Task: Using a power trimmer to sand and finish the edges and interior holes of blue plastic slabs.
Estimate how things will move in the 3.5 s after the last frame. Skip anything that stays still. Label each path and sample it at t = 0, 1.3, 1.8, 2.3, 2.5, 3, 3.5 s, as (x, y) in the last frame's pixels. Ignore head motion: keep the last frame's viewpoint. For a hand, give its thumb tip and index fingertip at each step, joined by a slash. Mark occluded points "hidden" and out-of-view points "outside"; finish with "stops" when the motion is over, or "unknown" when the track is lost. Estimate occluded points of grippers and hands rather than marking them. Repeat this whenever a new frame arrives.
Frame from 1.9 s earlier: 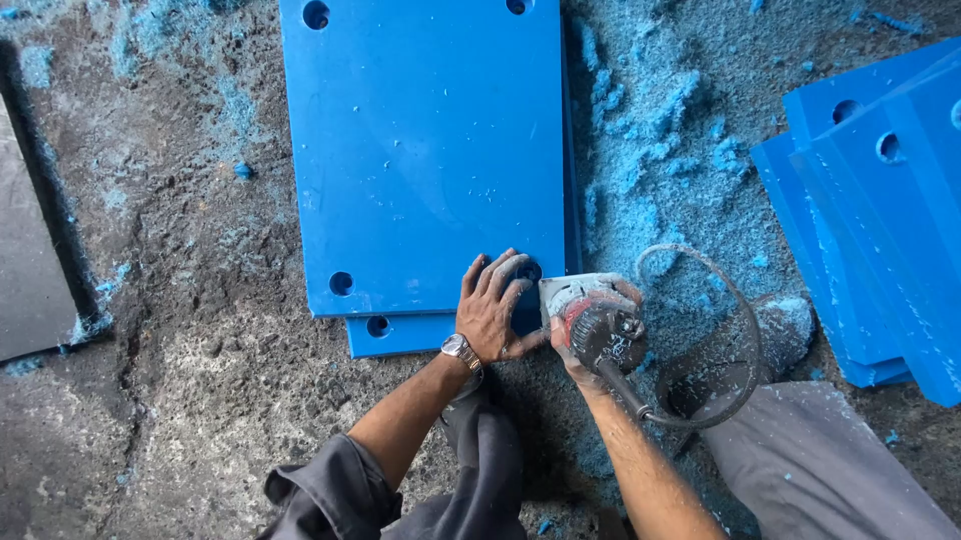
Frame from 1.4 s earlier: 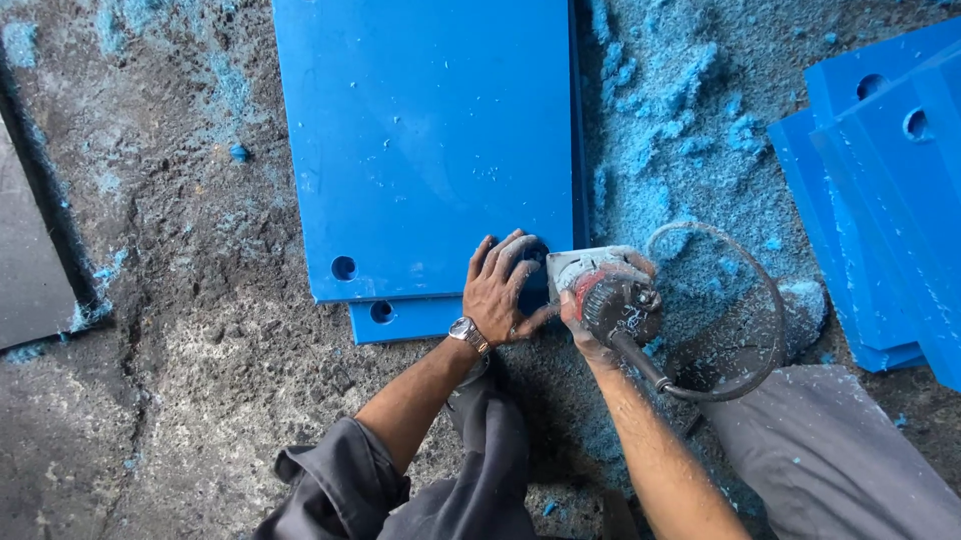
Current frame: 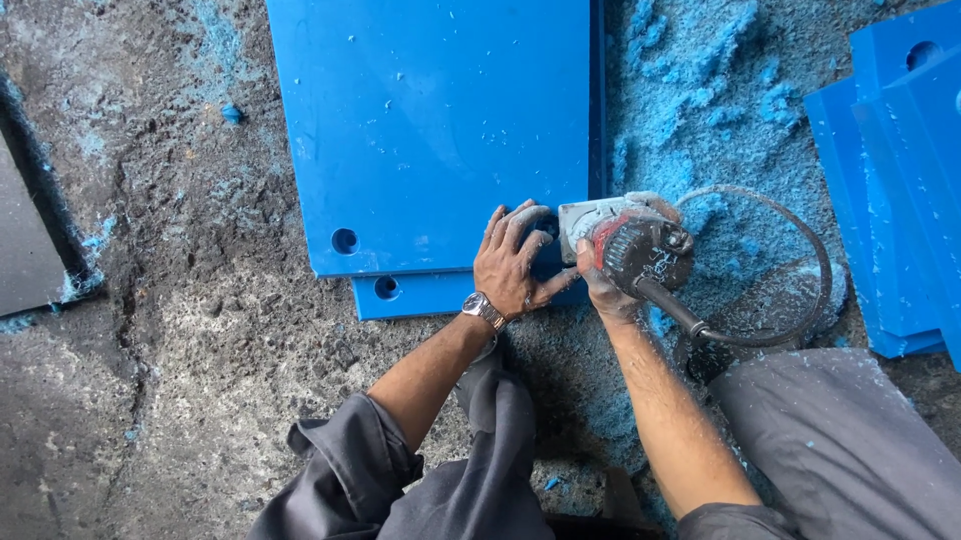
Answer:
red and black corded power trimmer: (631, 247) (635, 212) (638, 197) (638, 184) (639, 178) (640, 165) (645, 152)
right hand: (581, 250)/(609, 224) (583, 220)/(609, 194) (584, 205)/(613, 176) (582, 193)/(612, 166) (584, 187)/(625, 154) (586, 172)/(647, 137) (590, 159)/(615, 136)

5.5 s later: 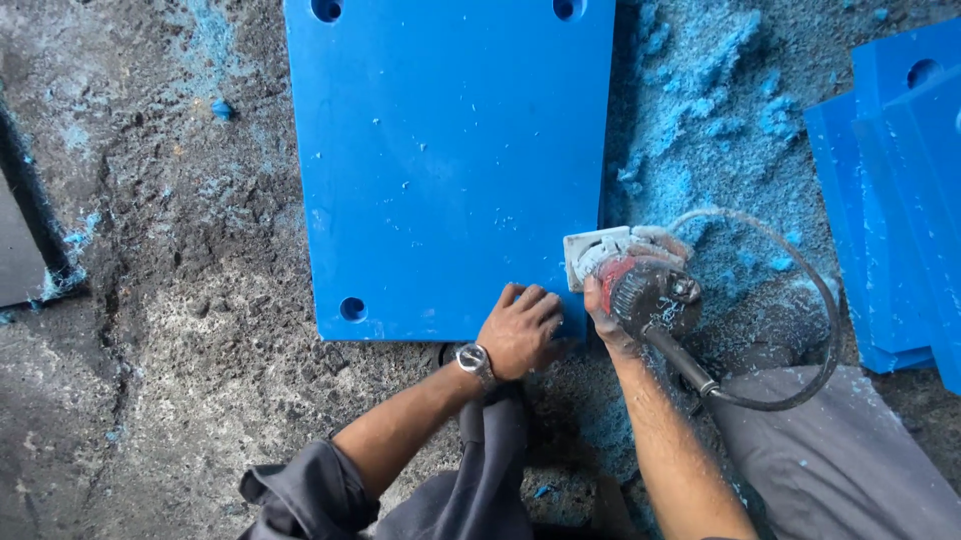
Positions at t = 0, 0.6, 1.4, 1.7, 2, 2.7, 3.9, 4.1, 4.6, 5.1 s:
red and black corded power trimmer: (640, 288) (641, 296) (643, 285) (643, 277) (645, 268) (646, 256) (642, 236) (639, 230) (643, 220) (648, 203)
blue plastic slab with four holes: (452, 162) (443, 174) (444, 173) (443, 172) (444, 171) (444, 171) (444, 180) stops
left hand: (557, 350)/(555, 319) (459, 69)/outside (461, 72)/outside (457, 70)/outside (458, 67)/outside (459, 68)/outside (466, 85)/outside (466, 86)/outside (460, 78)/outside (466, 89)/outside
right hand: (657, 270)/(655, 263) (581, 289)/(635, 256) (584, 284)/(639, 247) (584, 272)/(641, 239) (586, 267)/(639, 235) (589, 255)/(646, 219) (585, 236)/(642, 204) (589, 221)/(584, 216) (587, 211)/(590, 204) (589, 207)/(629, 173)

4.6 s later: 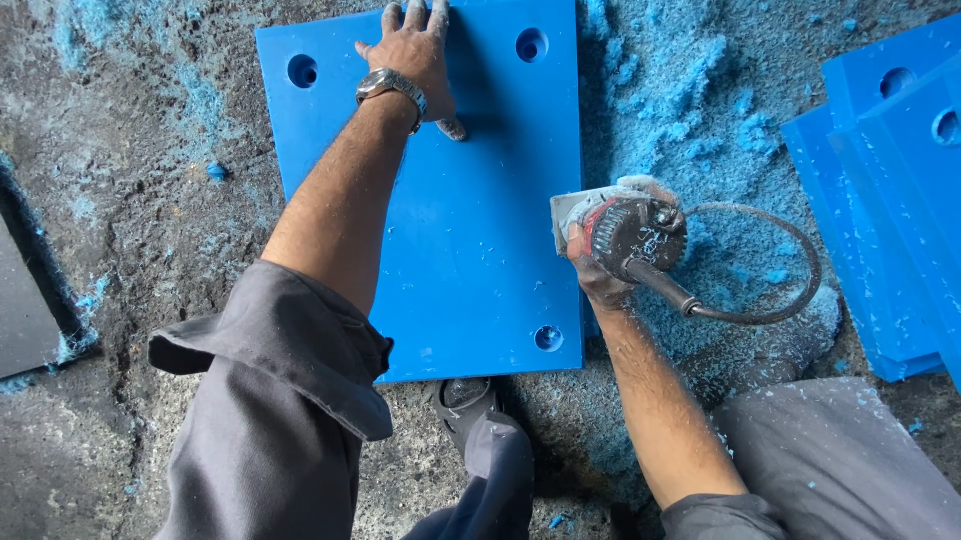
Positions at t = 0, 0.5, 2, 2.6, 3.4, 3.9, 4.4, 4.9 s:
red and black corded power trimmer: (625, 234) (627, 218) (625, 182) (618, 166) (613, 134) (625, 114) (627, 97) (634, 79)
left hand: (441, 107)/outside (448, 117)/outside (456, 126)/outside (459, 128)/outside (449, 106)/outside (457, 113)/outside stops
right hand: (571, 227)/(571, 221) (571, 224)/(608, 189) (568, 189)/(604, 154) (648, 159)/(620, 135) (655, 116)/(627, 95) (565, 124)/(604, 94) (571, 103)/(618, 76) (577, 83)/(627, 63)

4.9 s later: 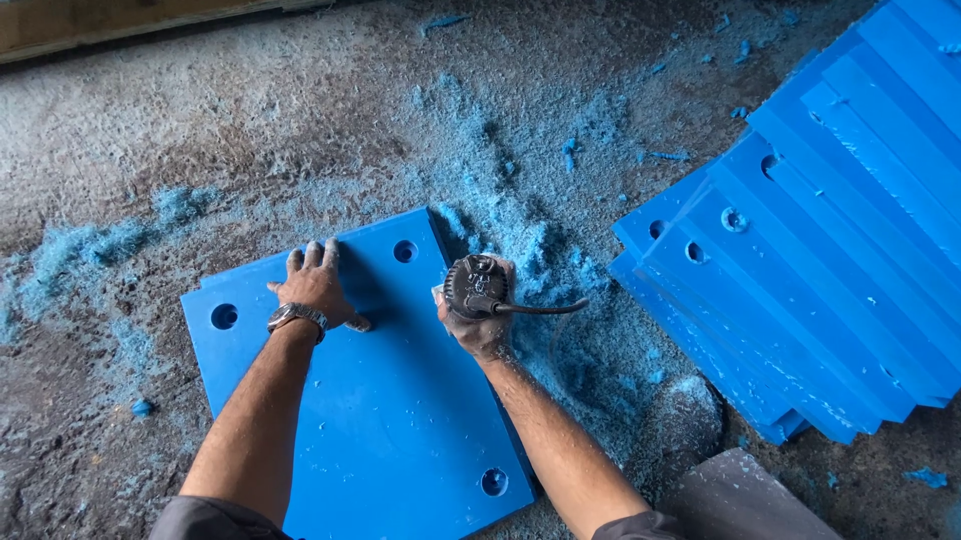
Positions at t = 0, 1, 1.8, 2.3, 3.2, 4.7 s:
red and black corded power trimmer: (473, 287) (453, 295) (480, 290) (484, 278) (479, 267) (470, 231)
blue plastic slab with four holes: (354, 388) (330, 374) (371, 398) (373, 401) (377, 406) (374, 389)
left hand: (368, 325)/(333, 238) (349, 310)/(310, 227) (408, 318)/(375, 233) (416, 317)/(379, 232) (415, 316)/(380, 235) (415, 309)/(381, 230)
right hand: (435, 298)/(465, 278) (424, 322)/(458, 273) (436, 311)/(457, 288) (446, 300)/(475, 266) (440, 289)/(462, 263) (433, 254)/(465, 220)

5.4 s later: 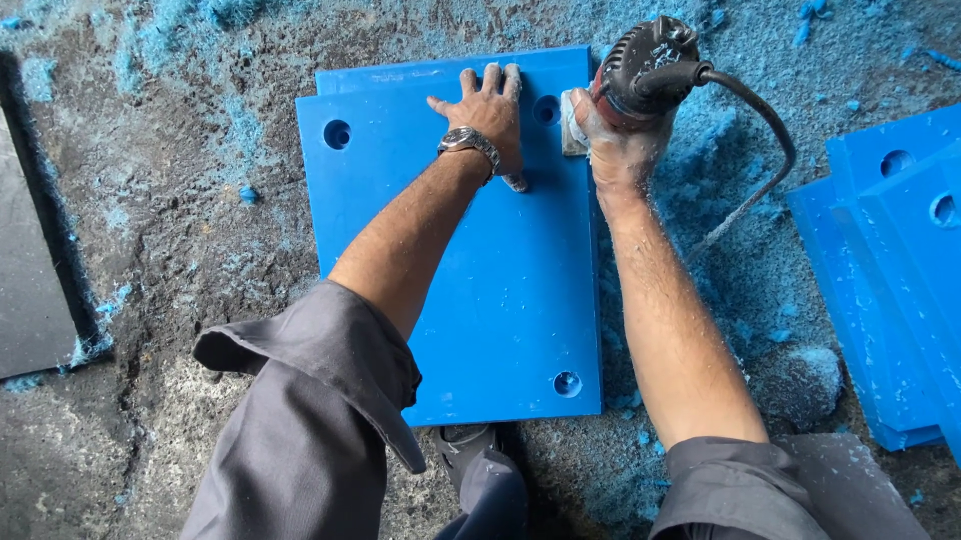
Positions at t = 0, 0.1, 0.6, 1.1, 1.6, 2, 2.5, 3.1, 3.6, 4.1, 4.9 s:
red and black corded power trimmer: (637, 81) (637, 77) (636, 62) (629, 58) (624, 50) (624, 43) (620, 38) (614, 38) (612, 37) (629, 50) (635, 85)
right hand: (577, 103)/(634, 68) (576, 102)/(633, 65) (576, 90)/(632, 52) (573, 81)/(629, 41) (573, 70)/(626, 29) (569, 64)/(611, 31) (569, 51)/(607, 22) (570, 48)/(618, 10) (572, 45)/(613, 15) (578, 61)/(621, 30) (579, 107)/(619, 73)

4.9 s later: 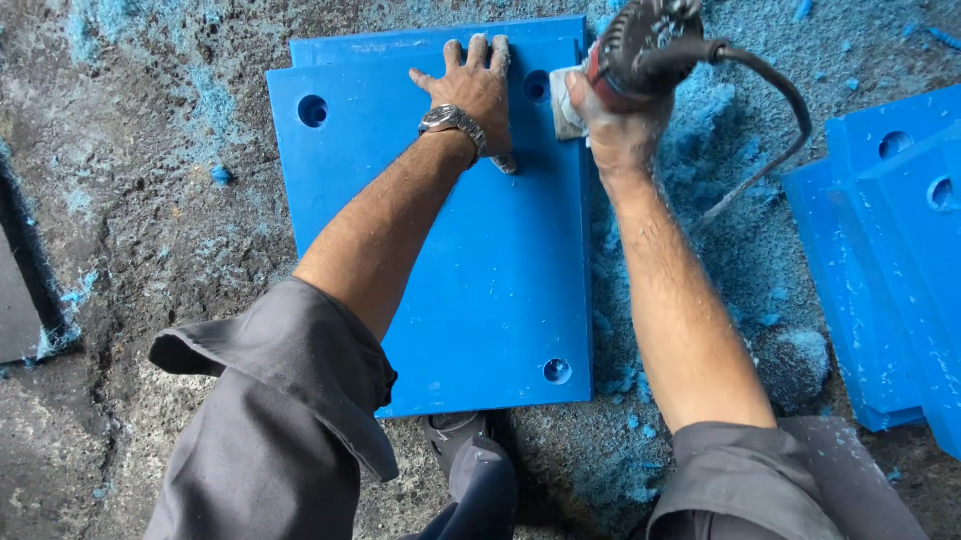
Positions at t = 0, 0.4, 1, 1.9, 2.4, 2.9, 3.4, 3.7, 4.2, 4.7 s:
red and black corded power trimmer: (634, 63) (600, 12) (790, 267) (697, 331) (686, 337) (646, 366) (619, 361) (617, 354) (617, 349) (612, 344)
blue plastic slab with four holes: (437, 240) (438, 245) (436, 245) (409, 154) (435, 180) (402, 176) (415, 172) (411, 167) (414, 179) (403, 180)
left hand: (501, 148)/(498, 37) (507, 167)/(494, 46) (588, 177)/(550, 94) (540, 285)/(552, 256) (575, 332)/(575, 296) (532, 326)/(545, 290) (554, 363)/(564, 294) (552, 356)/(565, 292) (557, 358)/(572, 292) (557, 352)/(575, 287)
right hand: (574, 88)/(616, 50) (564, 21)/outside (728, 253)/(805, 225) (641, 327)/(700, 294) (624, 336)/(688, 291) (585, 355)/(643, 322) (559, 360)/(604, 321) (563, 350)/(596, 317) (565, 347)/(598, 316) (563, 340)/(594, 314)

